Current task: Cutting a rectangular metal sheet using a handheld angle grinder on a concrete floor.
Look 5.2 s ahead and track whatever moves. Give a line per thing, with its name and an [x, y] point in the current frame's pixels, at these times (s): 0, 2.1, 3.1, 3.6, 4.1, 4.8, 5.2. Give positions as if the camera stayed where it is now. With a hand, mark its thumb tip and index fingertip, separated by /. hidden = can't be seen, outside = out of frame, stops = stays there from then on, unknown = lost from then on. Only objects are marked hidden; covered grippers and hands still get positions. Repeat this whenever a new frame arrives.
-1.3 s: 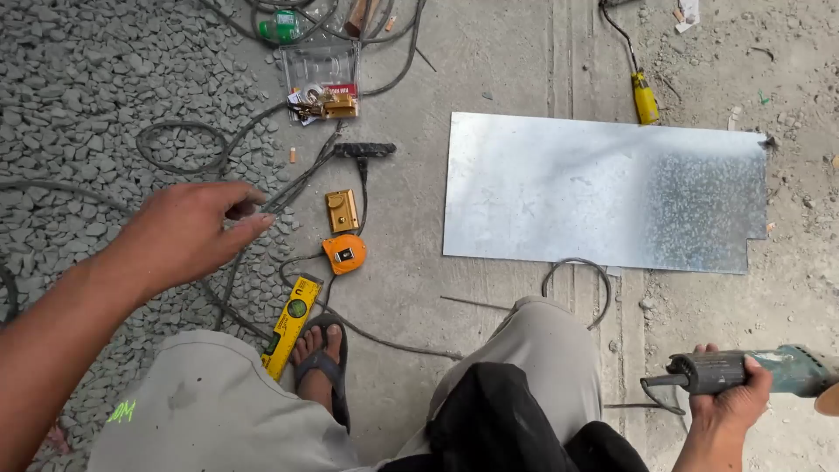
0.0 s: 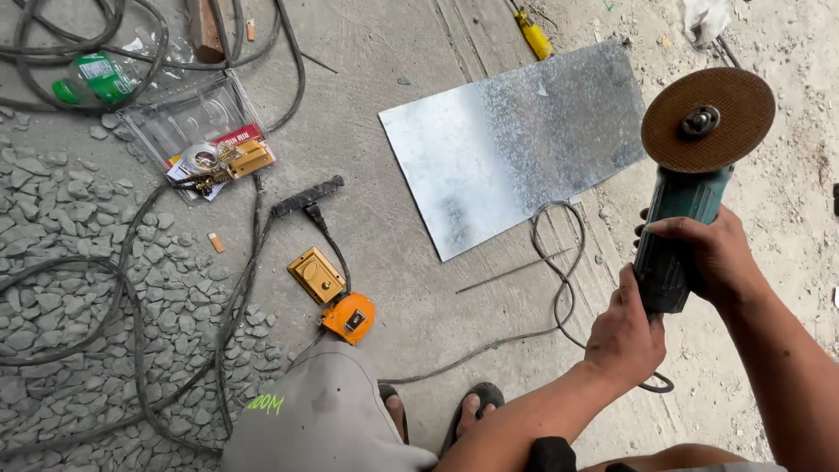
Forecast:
teal angle grinder: [684, 203] [567, 221] [566, 245] [553, 251] [553, 261] [546, 264] [546, 267]
right hand: [654, 229]/[658, 219] [553, 245]/[571, 215] [556, 266]/[568, 248] [540, 273]/[565, 239] [543, 284]/[550, 257] [533, 292]/[548, 266] [532, 293]/[548, 266]

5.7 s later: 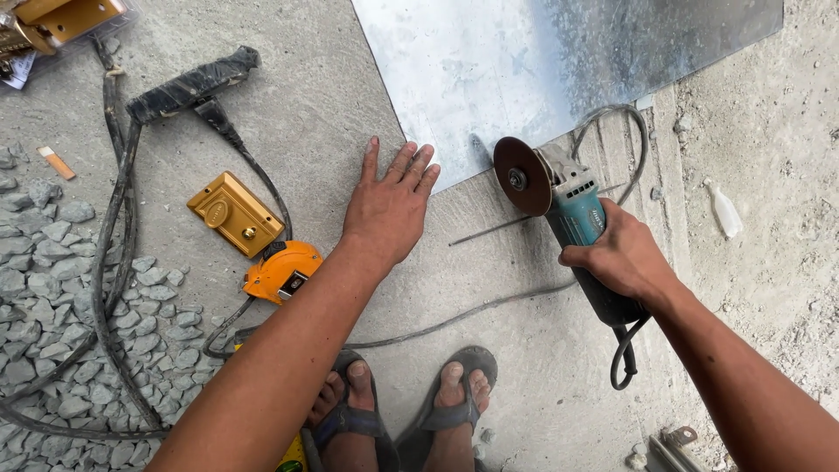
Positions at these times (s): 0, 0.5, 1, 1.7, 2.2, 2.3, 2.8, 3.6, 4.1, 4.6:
teal angle grinder: [578, 223] [578, 220] [576, 216] [570, 208] [568, 203] [568, 203] [566, 196] [560, 182] [557, 174] [556, 167]
right hand: [548, 263]/[578, 220] [550, 265]/[581, 224] [547, 262]/[582, 220] [544, 255]/[581, 210] [545, 253]/[580, 210] [544, 252]/[579, 209] [539, 246]/[578, 204] [530, 233]/[569, 189] [526, 223]/[568, 178] [525, 220]/[568, 175]

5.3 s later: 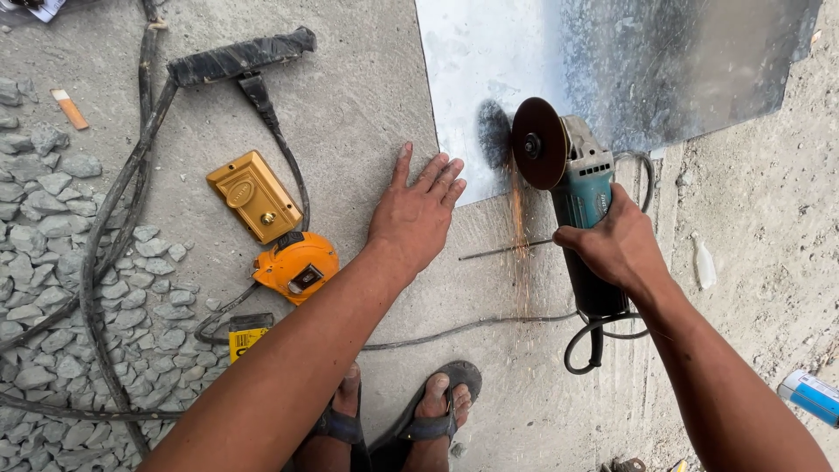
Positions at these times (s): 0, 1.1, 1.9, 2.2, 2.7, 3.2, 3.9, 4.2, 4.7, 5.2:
teal angle grinder: [582, 197] [583, 206] [584, 201] [586, 214] [589, 228] [587, 207] [589, 202] [589, 194] [595, 252] [611, 249]
rectangular galvanized metal sheet: [591, 63] [591, 63] [591, 63] [591, 63] [591, 63] [591, 63] [591, 63] [591, 63] [591, 63] [602, 82]
left hand: [442, 210]/[462, 185] [440, 209]/[462, 186] [441, 209]/[462, 185] [441, 209]/[462, 186] [440, 209]/[464, 185] [440, 210]/[464, 186] [438, 210]/[462, 187] [438, 209]/[463, 186] [440, 211]/[462, 184] [453, 205]/[446, 131]
right hand: [550, 243]/[592, 204] [549, 252]/[589, 216] [556, 246]/[598, 209] [558, 253]/[599, 220] [555, 269]/[599, 234] [551, 249]/[599, 214] [551, 247]/[598, 211] [552, 238]/[598, 205] [571, 293]/[603, 255] [581, 283]/[611, 252]

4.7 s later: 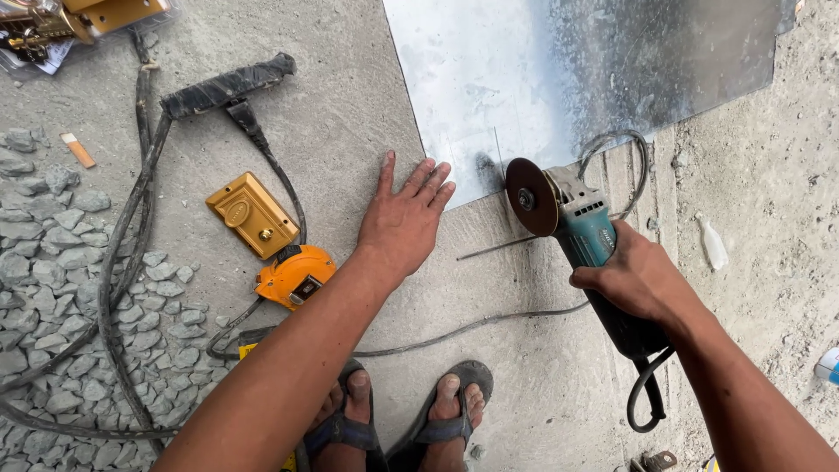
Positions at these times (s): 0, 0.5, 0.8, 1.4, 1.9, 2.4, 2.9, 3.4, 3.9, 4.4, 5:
teal angle grinder: [587, 240] [603, 236] [605, 239] [580, 259] [570, 263] [571, 261] [569, 260] [567, 255] [565, 251] [563, 246] [561, 236]
rectangular galvanized metal sheet: [568, 62] [571, 73] [586, 78] [584, 66] stops
left hand: [433, 214]/[452, 186] [445, 207]/[431, 136] [455, 207]/[453, 146] [448, 134]/[444, 82] [441, 130]/[443, 81] [439, 128]/[443, 82] [443, 132]/[442, 81] [443, 131]/[443, 81] [441, 131]/[444, 81] [440, 128]/[443, 81] [424, 122]/[443, 81]
right hand: [567, 283]/[596, 243] [575, 272]/[604, 239] [580, 276]/[601, 237] [562, 299]/[590, 247] [556, 301]/[592, 249] [556, 298]/[596, 245] [557, 297]/[594, 244] [551, 293]/[594, 239] [549, 292]/[589, 235] [546, 284]/[582, 230] [545, 277]/[576, 236]

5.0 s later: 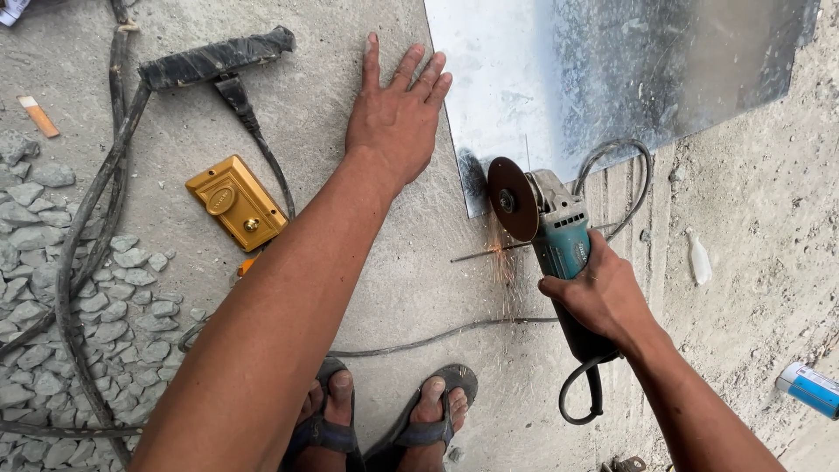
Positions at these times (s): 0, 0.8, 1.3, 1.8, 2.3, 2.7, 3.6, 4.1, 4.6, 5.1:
teal angle grinder: [561, 245] [558, 236] [557, 230] [555, 224] [555, 216] [553, 210] [563, 234] [566, 230] [561, 208] [558, 200]
right hand: [543, 286]/[575, 246] [536, 276]/[573, 237] [535, 267]/[569, 227] [532, 263]/[554, 217] [533, 258]/[553, 209] [531, 248]/[552, 199] [542, 273]/[589, 224] [545, 269]/[583, 228] [541, 252]/[581, 208] [538, 245]/[587, 194]

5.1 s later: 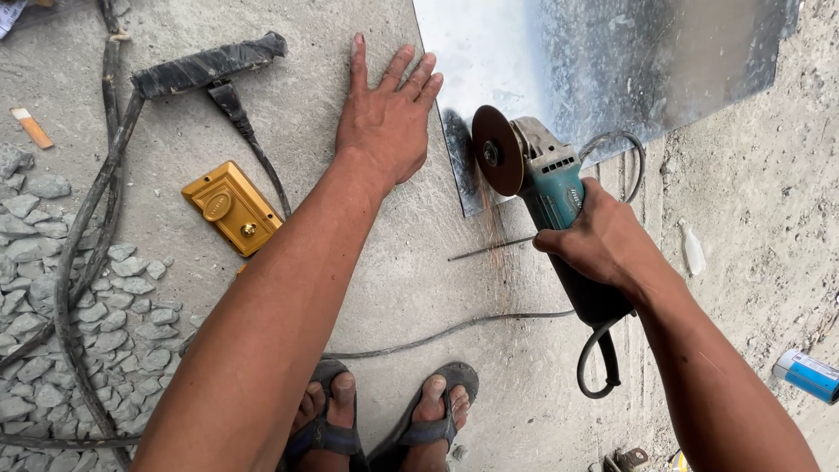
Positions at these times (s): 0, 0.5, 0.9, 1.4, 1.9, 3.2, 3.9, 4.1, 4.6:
teal angle grinder: [552, 197] [552, 196] [568, 252] [557, 215] [560, 232] [568, 255] [568, 245] [566, 246] [569, 252]
right hand: [533, 242]/[580, 190] [533, 241]/[578, 190] [553, 287]/[579, 248] [540, 260]/[575, 216] [545, 272]/[577, 239] [559, 294]/[589, 240] [556, 284]/[582, 238] [555, 284]/[581, 236] [557, 292]/[562, 229]

